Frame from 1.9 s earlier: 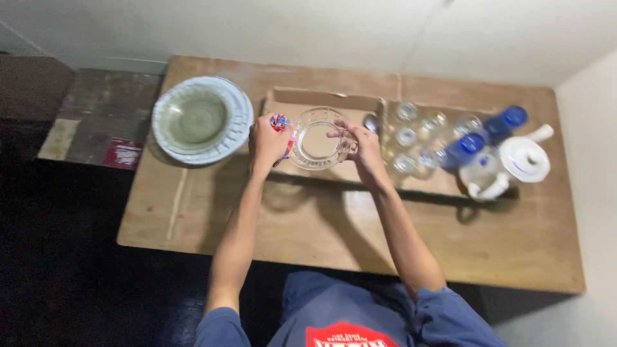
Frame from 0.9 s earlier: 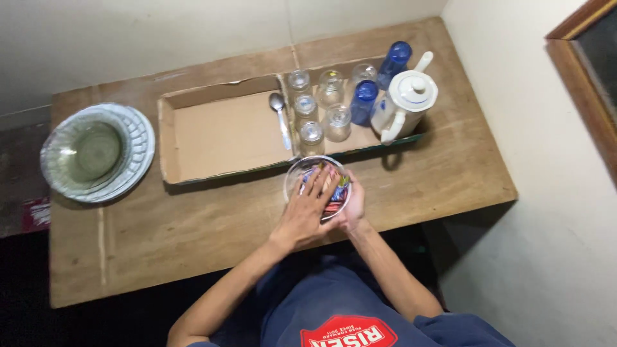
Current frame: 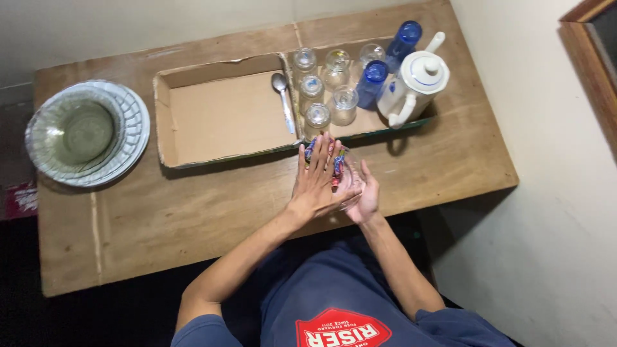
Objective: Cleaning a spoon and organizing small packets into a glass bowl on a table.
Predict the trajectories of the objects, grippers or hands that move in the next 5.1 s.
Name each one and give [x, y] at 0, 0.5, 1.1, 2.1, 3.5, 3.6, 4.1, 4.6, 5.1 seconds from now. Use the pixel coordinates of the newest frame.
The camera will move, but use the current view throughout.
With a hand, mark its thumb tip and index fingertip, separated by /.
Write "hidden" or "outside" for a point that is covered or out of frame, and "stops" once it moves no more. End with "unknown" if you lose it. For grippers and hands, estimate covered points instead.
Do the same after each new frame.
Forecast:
small clear glass bowl: [333, 176] [335, 167] [351, 168] [353, 163] [346, 167] [350, 167] [339, 168] [348, 165] [329, 175]
red and blue patterned cloth: [326, 162] [343, 187] [327, 173] [345, 185] [333, 146] [326, 159] [348, 162] [327, 172] [335, 150]
left hand: [358, 194]/[339, 142] [362, 251]/[359, 185] [359, 231]/[336, 172] [369, 257]/[366, 182] [366, 201]/[349, 144] [365, 215]/[341, 158] [377, 221]/[366, 160] [367, 229]/[341, 170] [370, 200]/[353, 145]
right hand: [366, 157]/[341, 149] [372, 147]/[341, 138] [388, 151]/[358, 140] [393, 149]/[361, 135] [379, 150]/[357, 145] [384, 149]/[359, 138] [376, 153]/[346, 147] [386, 151]/[359, 139] [374, 156]/[352, 145]

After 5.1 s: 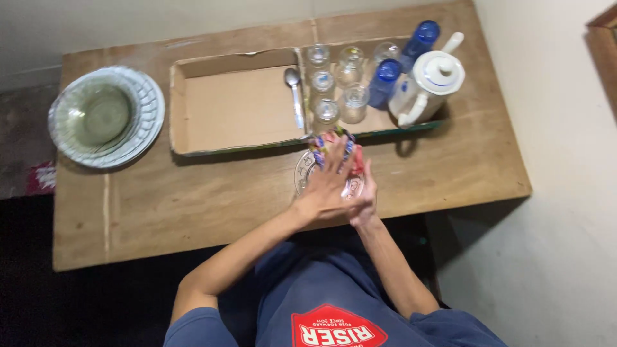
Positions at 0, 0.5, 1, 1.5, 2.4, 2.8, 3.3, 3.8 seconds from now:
small clear glass bowl: [330, 175] [347, 168] [347, 169] [339, 166] [329, 171] [348, 171] [327, 176] [351, 167]
red and blue patterned cloth: [336, 151] [346, 190] [329, 150] [348, 175] [342, 168] [322, 157] [345, 162] [337, 181]
left hand: [369, 204]/[356, 147] [373, 257]/[365, 185] [362, 200]/[346, 147] [371, 233]/[364, 172] [367, 219]/[358, 164] [355, 205]/[337, 155] [368, 213]/[361, 160] [362, 230]/[349, 178]
right hand: [375, 159]/[354, 147] [389, 156]/[359, 142] [386, 154]/[357, 144] [378, 155]/[344, 143] [368, 157]/[336, 151] [383, 159]/[362, 152] [369, 162]/[339, 155] [386, 154]/[364, 145]

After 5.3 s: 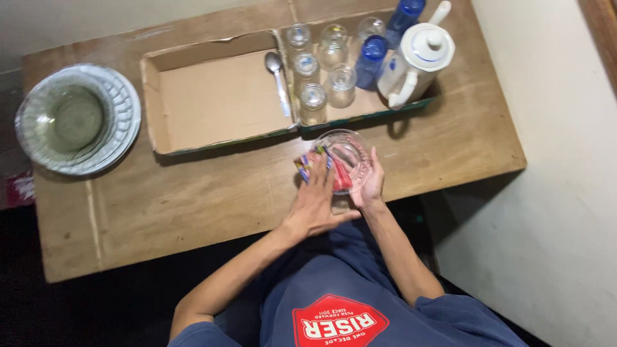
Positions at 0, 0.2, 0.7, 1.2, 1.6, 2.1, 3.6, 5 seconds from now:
small clear glass bowl: [340, 161] [329, 162] [328, 170] [323, 168] [337, 162] [318, 168] [336, 165] [345, 166]
red and blue patterned cloth: [323, 168] [335, 182] [313, 153] [332, 160] [310, 155] [327, 151] [333, 185] [296, 146]
left hand: [360, 217]/[334, 165] [367, 234]/[349, 176] [348, 194]/[324, 148] [369, 212]/[349, 153] [350, 198]/[324, 152] [364, 188]/[342, 142] [376, 237]/[347, 185] [290, 149]/[310, 128]
right hand: [377, 146]/[351, 139] [367, 149]/[334, 144] [363, 147]/[338, 138] [360, 153]/[333, 147] [369, 147]/[346, 141] [355, 157]/[332, 153] [369, 149]/[346, 141] [375, 152]/[361, 143]

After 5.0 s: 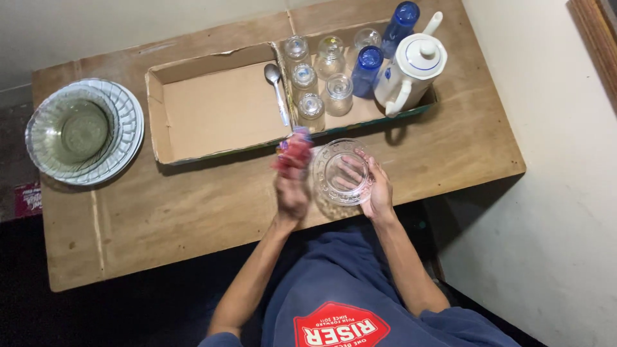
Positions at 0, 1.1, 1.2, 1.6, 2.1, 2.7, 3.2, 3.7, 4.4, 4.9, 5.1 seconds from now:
small clear glass bowl: [344, 173] [332, 169] [333, 169] [321, 187] [328, 176] [329, 187] [328, 171] [336, 181] [323, 192] [329, 166] [328, 181]
red and blue patterned cloth: [294, 154] [316, 166] [319, 176] [317, 178] [316, 180] [325, 173] [317, 175] [327, 164] [321, 173] [318, 174] [321, 166]
left hand: [288, 157]/[308, 136] [316, 175]/[309, 159] [313, 193]/[303, 173] [324, 176]/[322, 168] [313, 186]/[300, 176] [329, 172]/[330, 151] [315, 184]/[296, 165] [327, 163]/[317, 145] [311, 175]/[325, 155] [313, 180]/[298, 166] [317, 167]/[322, 145]
right hand: [373, 158]/[359, 150] [355, 153]/[353, 142] [354, 155]/[352, 144] [325, 170]/[320, 163] [348, 163]/[352, 148] [336, 166]/[335, 157] [346, 155]/[347, 148] [349, 155]/[348, 148] [330, 166]/[326, 157] [351, 154]/[353, 146] [338, 158]/[337, 151]

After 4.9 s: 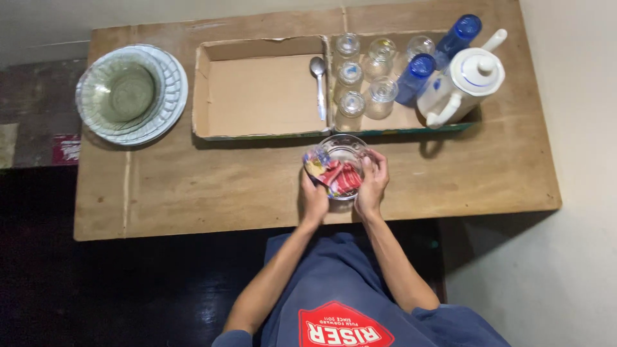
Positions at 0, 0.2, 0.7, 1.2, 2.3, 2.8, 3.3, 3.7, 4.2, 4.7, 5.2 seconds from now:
small clear glass bowl: [343, 167] [340, 181] [348, 169] [341, 191] [345, 192] [346, 169] [352, 192] [355, 161] [348, 179] [349, 162] [356, 169]
red and blue patterned cloth: [331, 173] [335, 165] [336, 169] [341, 173] [346, 175] [334, 172] [350, 175] [346, 169] [343, 164] [338, 159] [348, 157]
left hand: [325, 179]/[312, 162] [331, 166]/[339, 145] [342, 173]/[328, 155] [331, 170]/[348, 153] [336, 172]/[358, 157] [326, 180]/[327, 155] [337, 178]/[356, 157] [341, 175]/[325, 158] [339, 166]/[350, 146] [339, 163]/[331, 145] [357, 169]/[355, 146]
right hand: [367, 158]/[369, 150] [353, 160]/[353, 152] [372, 156]/[371, 149] [356, 167]/[355, 160] [359, 169]/[358, 161] [369, 155]/[372, 144] [359, 164]/[358, 160] [384, 153]/[378, 143] [362, 155]/[355, 149] [375, 148]/[367, 140] [378, 150]/[368, 143]

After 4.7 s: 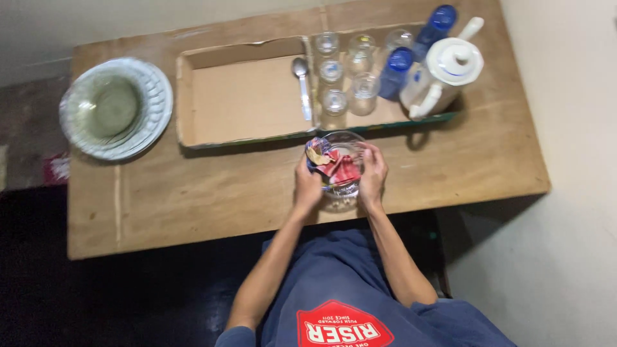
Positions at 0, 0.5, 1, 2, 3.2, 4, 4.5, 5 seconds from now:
small clear glass bowl: [341, 165] [348, 172] [336, 171] [338, 187] [344, 177] [344, 190] [348, 168] [344, 182]
red and blue patterned cloth: [331, 162] [339, 161] [329, 161] [337, 172] [338, 164] [345, 175] [338, 177] [344, 167]
left hand: [331, 166]/[322, 149] [348, 171]/[345, 149] [325, 165]/[330, 146] [324, 170]/[338, 154] [334, 166]/[340, 148] [333, 175]/[356, 156] [332, 183]/[319, 164] [333, 166]/[354, 146]
right hand: [366, 150]/[357, 142] [368, 151]/[358, 146] [358, 153]/[349, 147] [345, 159]/[342, 145] [360, 152]/[354, 149] [357, 161]/[352, 160] [374, 156]/[367, 149] [359, 154]/[354, 155]

